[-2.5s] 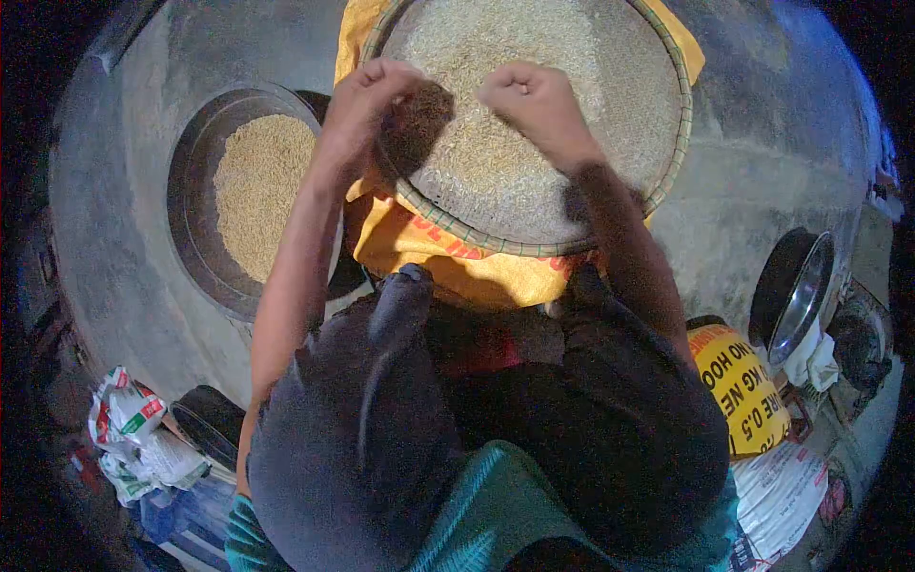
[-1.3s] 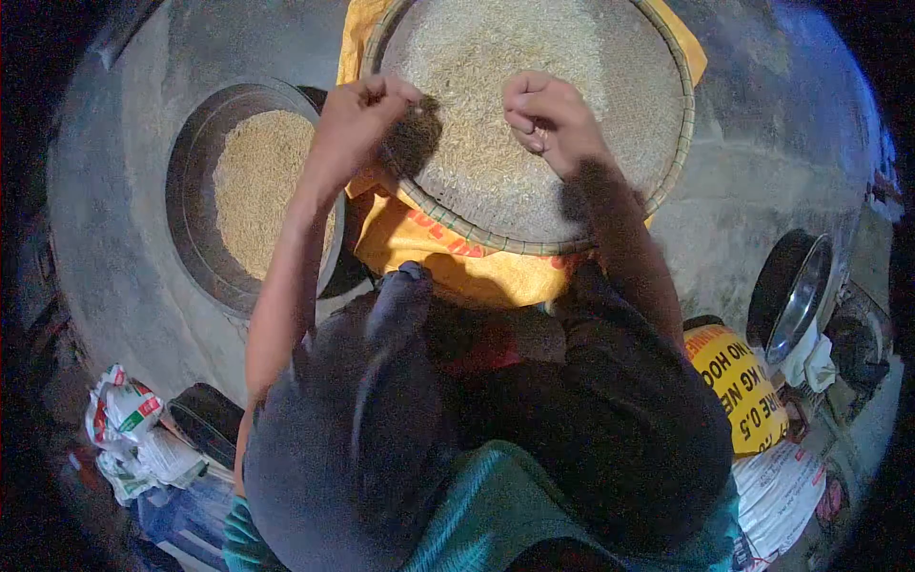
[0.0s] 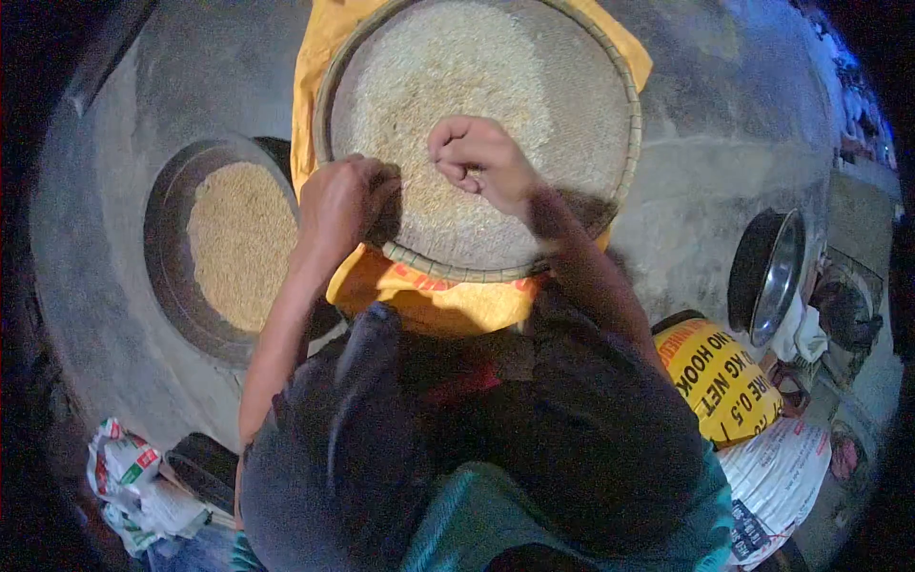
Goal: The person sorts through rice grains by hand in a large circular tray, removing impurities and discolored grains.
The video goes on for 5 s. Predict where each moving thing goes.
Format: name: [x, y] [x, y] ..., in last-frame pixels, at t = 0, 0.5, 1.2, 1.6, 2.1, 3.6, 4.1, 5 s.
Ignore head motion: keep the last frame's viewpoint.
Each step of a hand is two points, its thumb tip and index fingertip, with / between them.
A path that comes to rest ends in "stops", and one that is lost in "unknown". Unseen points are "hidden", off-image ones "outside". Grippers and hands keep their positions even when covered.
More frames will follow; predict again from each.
left hand: [393, 183]/[385, 174] [375, 157]/[368, 163] [423, 183]/[413, 174] [421, 172]/[414, 178] [400, 160]/[413, 161] [476, 191]/[461, 182] [436, 147]/[437, 155] [479, 192]/[474, 181]
right hand: [438, 153]/[432, 163] [436, 171]/[434, 172] [449, 173]/[452, 175] [461, 183]/[466, 179] [471, 178]/[473, 175] [528, 170]/[520, 171] [507, 185]/[508, 181] [556, 166]/[539, 170]

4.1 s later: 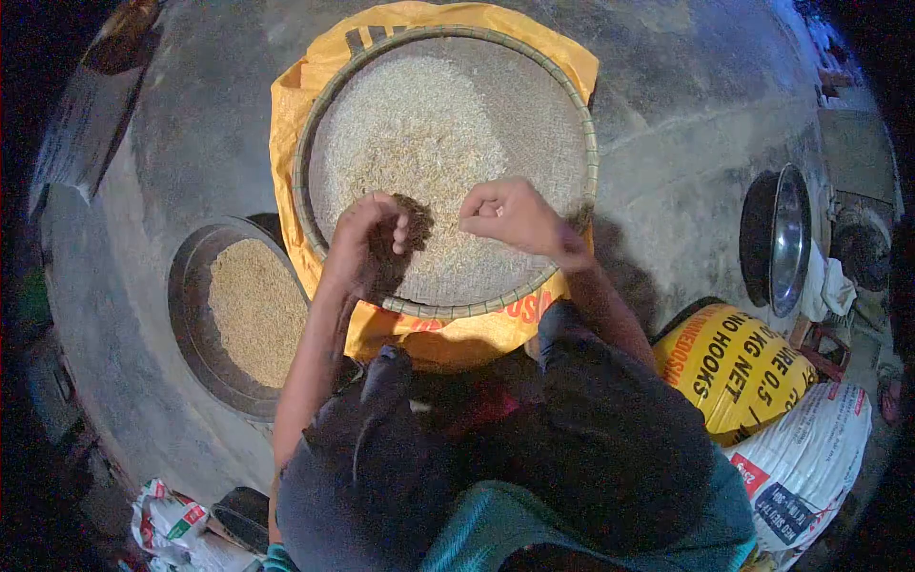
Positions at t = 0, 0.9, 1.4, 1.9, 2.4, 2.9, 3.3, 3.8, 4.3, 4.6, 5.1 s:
left hand: [393, 205]/[395, 212] [445, 235]/[440, 225] [405, 209]/[412, 213] [451, 224]/[442, 216] [388, 205]/[395, 208] [434, 235]/[423, 221] [399, 209]/[401, 215] [418, 219]/[411, 219] [385, 205]/[393, 207] [426, 238]/[409, 232] [404, 212]/[409, 219]
right hand: [469, 223]/[472, 218] [499, 197]/[486, 204] [465, 224]/[465, 217] [474, 216]/[476, 211] [487, 208]/[480, 211] [458, 220]/[460, 215] [458, 207]/[456, 210] [451, 206]/[450, 205] [449, 211]/[448, 204] [449, 221]/[451, 213] [469, 206]/[463, 216]

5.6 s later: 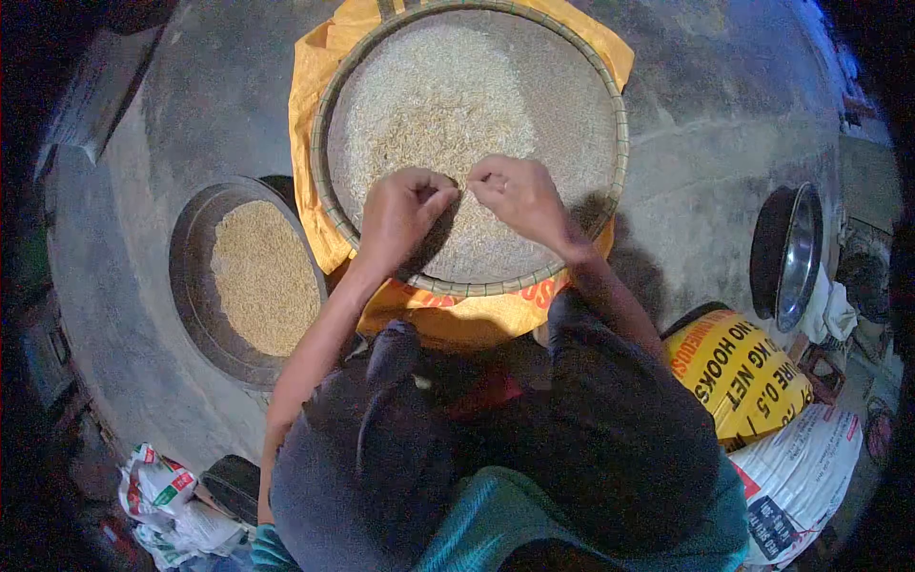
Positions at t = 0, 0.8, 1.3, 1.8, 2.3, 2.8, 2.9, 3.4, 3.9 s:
left hand: [449, 193]/[442, 189] [453, 182]/[440, 174] [411, 158]/[420, 162] [462, 185]/[450, 178] [405, 150]/[413, 154] [425, 169]/[426, 172] [434, 179]/[429, 179] stops
right hand: [473, 184]/[476, 180] [494, 173]/[489, 178] [476, 177]/[476, 171] [484, 169]/[487, 175] [472, 164]/[474, 162] [465, 170]/[471, 166] [466, 169]/[471, 166] [473, 181]/[478, 175] [497, 172]/[494, 172]

